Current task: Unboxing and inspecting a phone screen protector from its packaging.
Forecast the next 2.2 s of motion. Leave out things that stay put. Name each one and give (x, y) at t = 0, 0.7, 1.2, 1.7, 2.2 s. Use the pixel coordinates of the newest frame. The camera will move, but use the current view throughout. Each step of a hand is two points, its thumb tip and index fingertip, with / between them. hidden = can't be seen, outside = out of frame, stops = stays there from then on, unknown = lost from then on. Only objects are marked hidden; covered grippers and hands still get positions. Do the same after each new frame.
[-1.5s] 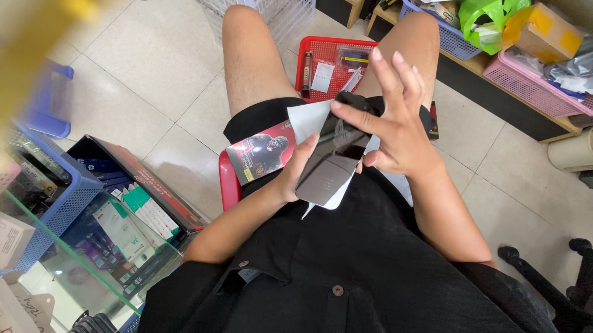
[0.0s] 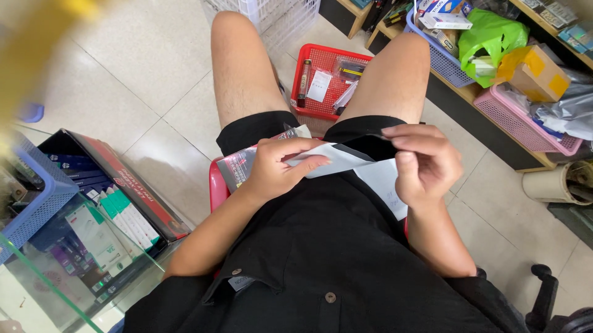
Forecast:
red and black screen protector box: (248, 163) (305, 171) (319, 151) (303, 145) (312, 159)
dark glass screen protector: (369, 148) (421, 167) (412, 163) (404, 159) (395, 155)
white foam sleeve: (329, 159) (381, 158) (406, 135) (380, 168) (316, 157)
left hand: (324, 160)/(324, 146) (326, 164)/(324, 153) (324, 175)/(328, 121) (319, 163)/(306, 113) (318, 183)/(317, 123)
right hand: (400, 145)/(410, 138) (393, 162)/(399, 163) (410, 157)/(414, 145) (394, 185)/(398, 168) (367, 164)/(373, 143)

